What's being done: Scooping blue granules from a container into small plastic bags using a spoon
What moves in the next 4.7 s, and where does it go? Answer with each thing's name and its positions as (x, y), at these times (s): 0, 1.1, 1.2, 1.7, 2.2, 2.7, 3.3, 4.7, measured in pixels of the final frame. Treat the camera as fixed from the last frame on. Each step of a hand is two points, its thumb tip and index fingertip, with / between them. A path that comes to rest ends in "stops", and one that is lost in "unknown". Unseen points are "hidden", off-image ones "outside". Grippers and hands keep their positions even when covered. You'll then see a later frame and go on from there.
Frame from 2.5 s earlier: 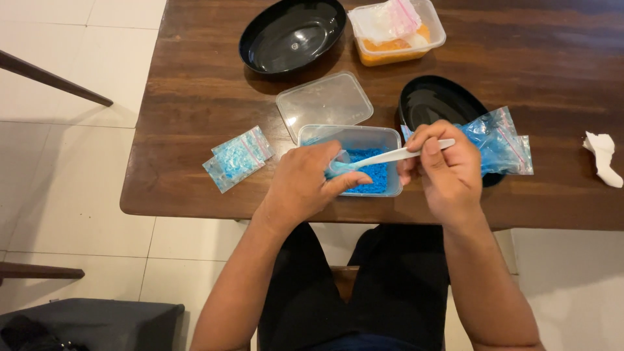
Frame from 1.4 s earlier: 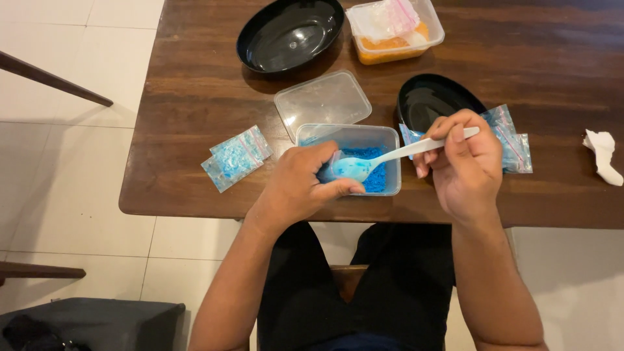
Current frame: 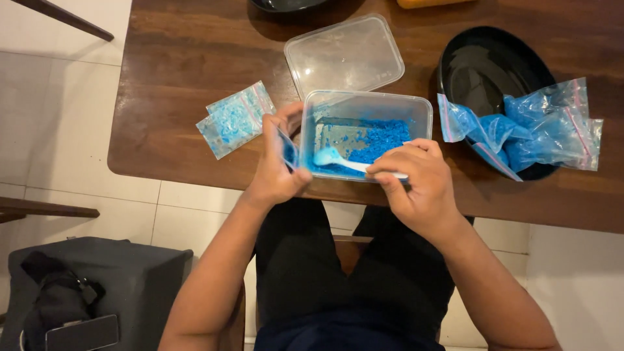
white plastic spoon: (359, 167) (419, 159) (422, 157) (426, 160) (417, 173) (379, 178) (382, 175) (437, 145)
clear container of blue granules: (367, 137) (371, 155) (372, 155) (373, 158) (377, 164) (378, 163) (373, 158) (375, 151)
small open zip bag: (288, 150) (303, 181) (305, 181) (305, 183) (308, 190) (310, 194) (306, 179) (325, 137)
left hand: (317, 187)/(293, 134) (349, 194)/(315, 130) (350, 194)/(319, 133) (351, 194)/(317, 137) (354, 196)/(308, 166) (360, 190)/(311, 177) (357, 195)/(315, 147) (369, 167)/(329, 132)
right hand: (374, 174)/(369, 172) (456, 150)/(434, 154) (461, 149)/(438, 153) (470, 147)/(447, 149) (453, 156)/(431, 167) (415, 160)/(397, 173) (421, 151)/(398, 167) (507, 132)/(471, 139)

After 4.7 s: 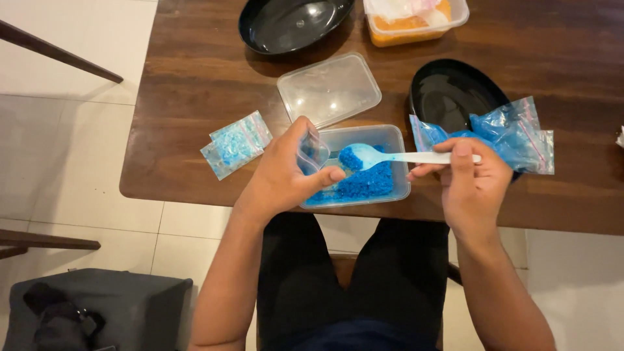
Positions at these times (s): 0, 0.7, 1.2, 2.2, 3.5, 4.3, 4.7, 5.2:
white plastic spoon: (408, 157) (407, 181) (386, 197) (420, 163) (424, 172) (371, 183) (351, 192) (351, 193)
small open zip bag: (311, 153) (341, 169) (347, 176) (336, 173) (333, 170) (244, 150) (250, 148) (253, 147)
left hand: (348, 175)/(316, 150) (378, 193)/(337, 159) (377, 208)/(347, 165) (371, 202)/(331, 162) (366, 201)/(322, 165) (270, 156)/(255, 137) (282, 156)/(264, 139) (289, 155)/(269, 141)
right hand: (461, 142)/(435, 150) (450, 175)/(428, 180) (414, 211)/(392, 201) (484, 165)/(459, 172) (492, 163)/(465, 177) (407, 167)/(390, 176) (373, 181)/(360, 192) (380, 184)/(369, 193)

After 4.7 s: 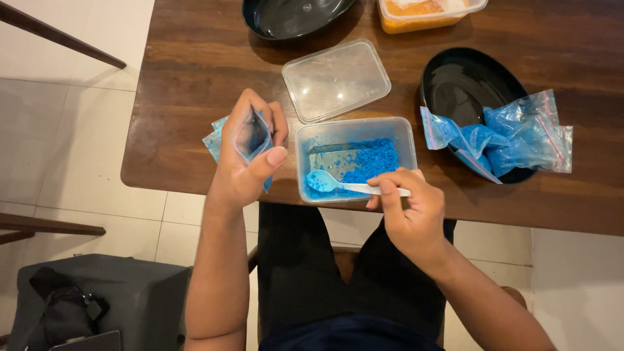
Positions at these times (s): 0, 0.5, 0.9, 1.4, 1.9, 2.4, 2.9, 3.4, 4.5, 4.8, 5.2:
white plastic spoon: (358, 187) (358, 189) (355, 193) (378, 172) (354, 175) (348, 203) (352, 193) (403, 190) (364, 196) (354, 193) (411, 198)
clear container of blue granules: (357, 160) (357, 160) (357, 160) (357, 160) (353, 160) (356, 165) (361, 182) stops
small open zip bag: (253, 139) (257, 139) (256, 143) (253, 178) (283, 188) (291, 186) (296, 209) stops
left hand: (286, 149)/(268, 130) (294, 149)/(273, 133) (291, 154)/(273, 137) (284, 179)/(265, 172) (316, 202)/(288, 164) (340, 212)/(298, 152) (340, 222)/(304, 160) (339, 219)/(291, 192) (342, 225)/(294, 194) stops
right hand: (381, 177)/(367, 187) (389, 181)/(376, 189) (381, 180)/(371, 189) (400, 172)/(386, 174) (371, 189)/(361, 178) (374, 209)/(369, 206) (376, 212)/(363, 200) (440, 190)/(427, 187) (395, 200)/(383, 197) (381, 208)/(369, 204) (447, 200)/(435, 194)

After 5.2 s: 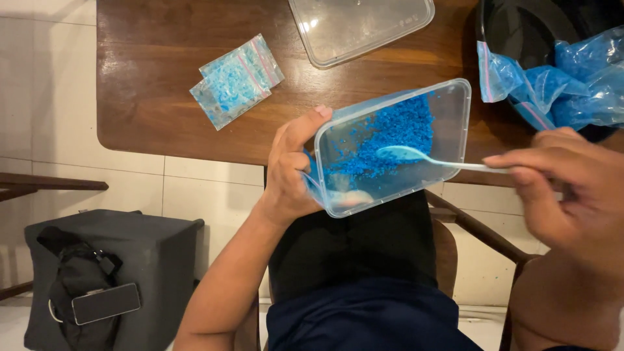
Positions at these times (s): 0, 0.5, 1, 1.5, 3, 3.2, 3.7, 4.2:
white plastic spoon: (456, 165) (419, 188) (444, 169) (461, 152) (421, 141) (421, 135) (418, 135) (488, 111)
clear container of blue granules: (392, 146) (393, 147) (390, 147) (390, 146) (380, 122) (373, 123) (380, 123) (380, 123)
small open zip bag: (312, 183) (314, 184) (311, 185) (312, 184) (304, 151) (290, 153) (264, 143) (355, 127)
left hand: (367, 200)/(307, 163) (367, 198)/(310, 162) (368, 197)/(306, 165) (369, 199)/(308, 163) (362, 190)/(308, 97) (334, 204)/(294, 95) (307, 168)/(267, 127) (402, 153)/(342, 117)
right hand: (508, 170)/(489, 160) (464, 180)/(445, 177) (497, 156)/(474, 160) (513, 145)/(493, 147) (462, 121)/(441, 131) (463, 114)/(441, 125) (462, 112)/(440, 124) (568, 96)/(528, 107)

